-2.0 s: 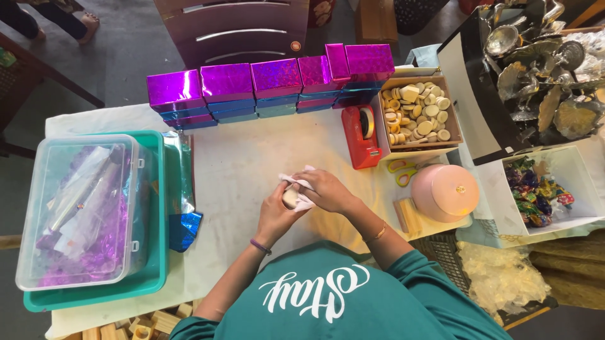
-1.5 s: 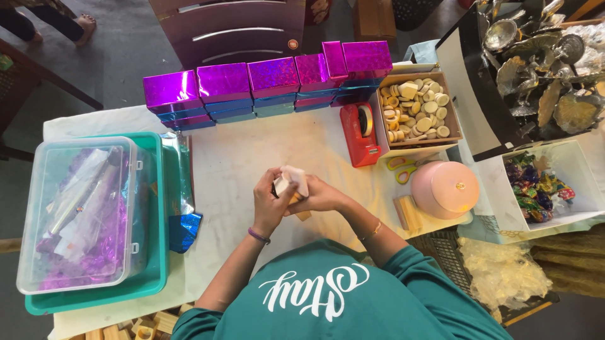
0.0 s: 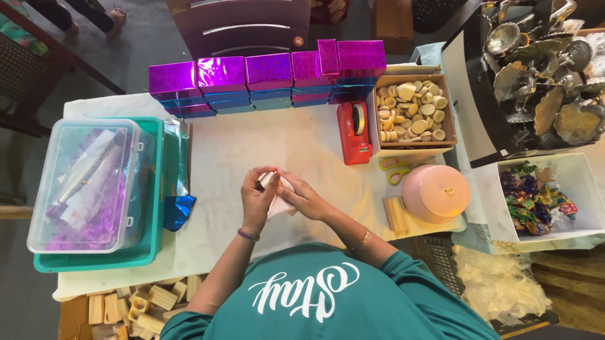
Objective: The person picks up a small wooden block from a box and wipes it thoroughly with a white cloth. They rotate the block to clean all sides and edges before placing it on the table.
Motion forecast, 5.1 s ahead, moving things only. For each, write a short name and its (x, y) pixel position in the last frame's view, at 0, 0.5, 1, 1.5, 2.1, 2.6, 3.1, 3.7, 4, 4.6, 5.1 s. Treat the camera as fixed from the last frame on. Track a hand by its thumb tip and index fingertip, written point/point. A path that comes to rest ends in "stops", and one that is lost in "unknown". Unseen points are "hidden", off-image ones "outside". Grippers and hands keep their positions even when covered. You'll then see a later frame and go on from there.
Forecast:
small wooden block: (271, 183) (282, 181) (294, 175) (290, 172) (297, 176) (302, 184) (295, 177) (297, 173) (280, 161) (275, 161) (275, 167)
white cloth: (281, 198) (291, 195) (302, 191) (317, 182) (300, 159) (305, 163) (291, 155) (293, 149) (294, 169) stops
left hand: (276, 174)/(273, 168) (286, 171)/(284, 168) (295, 162)/(294, 161) (274, 166)/(287, 160) (282, 174)/(296, 163) (302, 170)/(300, 165) (276, 166)/(285, 157) (288, 157)/(288, 143) (272, 150)/(272, 140) (263, 147)/(267, 142) (260, 153)/(270, 147)
right hand: (280, 189)/(274, 169) (290, 186)/(282, 171) (303, 182)/(294, 166) (313, 187)/(312, 169) (297, 181)/(294, 158) (303, 161)/(298, 156) (294, 161)/(293, 140) (297, 150)/(297, 125) (291, 171)/(293, 143) (287, 183)/(290, 150) (283, 193)/(284, 162)

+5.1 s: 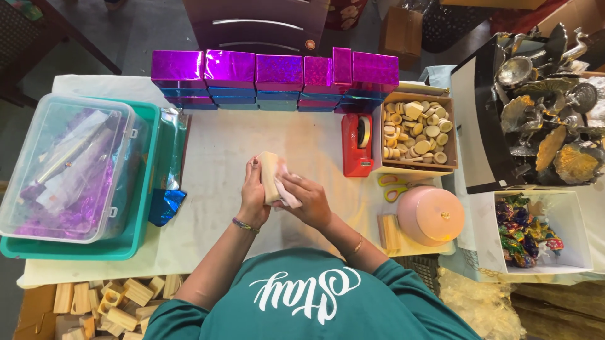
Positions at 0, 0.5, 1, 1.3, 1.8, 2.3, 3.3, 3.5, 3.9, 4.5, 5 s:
small wooden block: (269, 178) (274, 185) (280, 186) (272, 173) (288, 177) (287, 181) (286, 185) (272, 176) (276, 186) (279, 188) (266, 186)
white cloth: (285, 185) (281, 178) (287, 181) (283, 187) (310, 161) (299, 163) (290, 164) (283, 186) (288, 184) (291, 179) (272, 172)
left hand: (256, 162)/(266, 156) (264, 171)/(271, 165) (266, 168)/(275, 161) (254, 162)/(262, 155) (290, 185)/(290, 170) (287, 180)/(293, 173) (280, 177)/(276, 160) (272, 175)/(268, 158) (276, 182)/(269, 168) (281, 182)/(278, 168) (266, 177)/(260, 165)
right hand: (274, 206)/(279, 175) (269, 211)/(273, 174) (274, 211)/(277, 164) (274, 202)/(275, 184) (305, 162)/(306, 155) (289, 172)/(288, 156) (297, 161)/(295, 142) (289, 179)/(291, 157) (288, 176)/(286, 159) (294, 169)/(297, 154) (274, 164)/(271, 146)

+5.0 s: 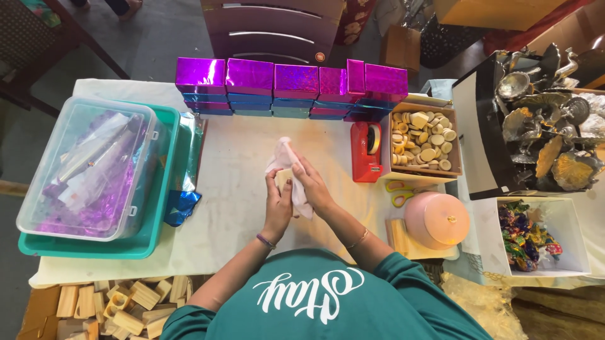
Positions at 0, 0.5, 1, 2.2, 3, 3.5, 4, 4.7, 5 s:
small wooden block: (285, 187) (285, 189) (285, 188) (266, 171) (283, 184) (274, 177) (281, 183) (286, 172) (277, 170)
white cloth: (291, 174) (292, 177) (292, 173) (278, 182) (286, 167) (284, 171) (288, 171) (300, 163) (294, 152)
left hand: (286, 178)/(279, 167) (282, 179)/(279, 168) (279, 176)/(277, 165) (271, 162)/(270, 155) (283, 171)/(284, 164) (270, 164)/(272, 160) (277, 169)/(278, 166) (280, 163)/(266, 167) (270, 164)/(262, 157)
right hand: (295, 166)/(290, 149) (294, 169)/(291, 153) (296, 168)/(293, 151) (285, 180)/(287, 155) (288, 161)/(289, 138) (285, 170)/(286, 147) (290, 165)/(286, 145) (298, 161)/(299, 160) (283, 183)/(284, 161)

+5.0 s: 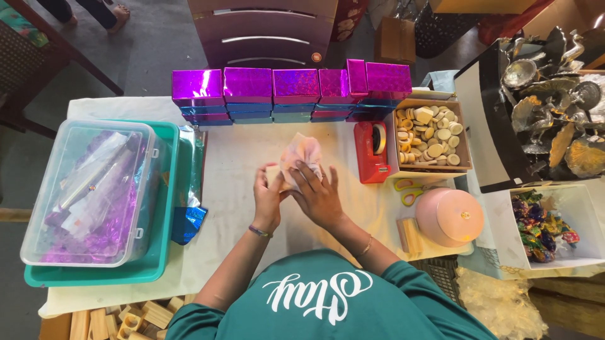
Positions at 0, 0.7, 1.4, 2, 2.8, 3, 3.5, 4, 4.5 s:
small wooden block: (285, 178) (292, 191) (300, 188) (299, 194) (295, 196) (299, 191) (303, 196) (307, 196) (295, 197)
white cloth: (302, 159) (295, 189) (313, 183) (305, 179) (301, 193) (315, 189) (322, 201) (298, 199) (301, 183)
left hand: (277, 172)/(269, 166) (289, 182)/(283, 173) (281, 176)/(282, 174) (287, 181)/(293, 175) (286, 186)/(286, 172) (285, 182)/(292, 177) (299, 191)/(302, 185) (306, 207)/(304, 195) (306, 202)/(301, 184)
right hand: (292, 191)/(292, 170) (290, 207)/(293, 182) (303, 206)/(313, 178) (299, 207)/(298, 174) (298, 216)/(298, 184) (305, 215)/(304, 184) (316, 206)/(310, 191) (293, 193)/(290, 180) (307, 190)/(308, 172)

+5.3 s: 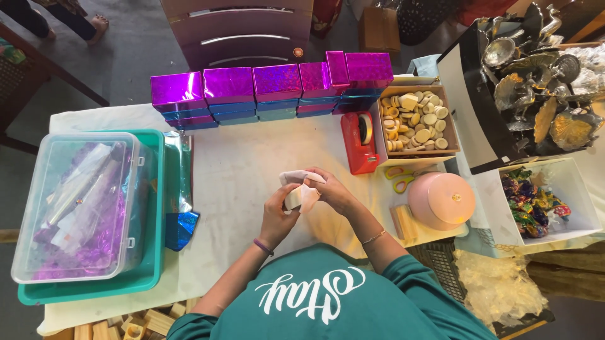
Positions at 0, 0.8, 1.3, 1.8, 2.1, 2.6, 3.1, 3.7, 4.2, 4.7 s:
white cloth: (303, 187) (287, 195) (314, 166) (278, 186) (278, 176) (295, 168) (283, 185) (287, 193) (296, 179) (301, 176)
left hand: (300, 205)/(298, 184) (300, 202)/(295, 195) (298, 199)/(291, 184) (294, 199)/(291, 191) (292, 198)/(289, 193) (297, 196)/(291, 183) (298, 201)/(294, 193) (298, 209)/(298, 197) (300, 203)/(298, 198) (306, 200)/(300, 185)
right hand: (306, 180)/(301, 173) (293, 187)/(293, 170) (317, 169)/(311, 160) (282, 183)/(277, 174) (276, 190)/(275, 181) (291, 184)/(288, 172) (285, 200)/(281, 187) (287, 206)/(278, 191) (291, 192)/(282, 179) (301, 181)/(294, 172)

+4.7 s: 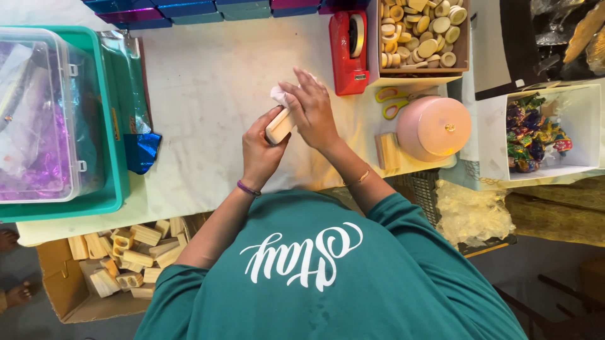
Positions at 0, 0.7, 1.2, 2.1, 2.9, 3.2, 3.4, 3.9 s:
small wooden block: (282, 125) (282, 127) (274, 103) (267, 96) (281, 125) (278, 117) (280, 103) (264, 119)
white cloth: (284, 95) (271, 114) (262, 92) (277, 78) (284, 95) (293, 99) (268, 106) (256, 109)
left hand: (288, 129)/(282, 110) (288, 134)/(283, 127) (259, 116)/(271, 104) (255, 107)/(268, 89) (253, 113)/(281, 116) (288, 136)/(284, 127) (277, 128)/(273, 119) (280, 128)/(274, 115)
right hand: (284, 103)/(276, 90) (276, 112)/(268, 107) (258, 119)/(249, 105) (268, 120)/(256, 90) (272, 112)/(269, 112) (273, 105)/(275, 107) (254, 124)/(252, 117) (256, 115)/(244, 98)

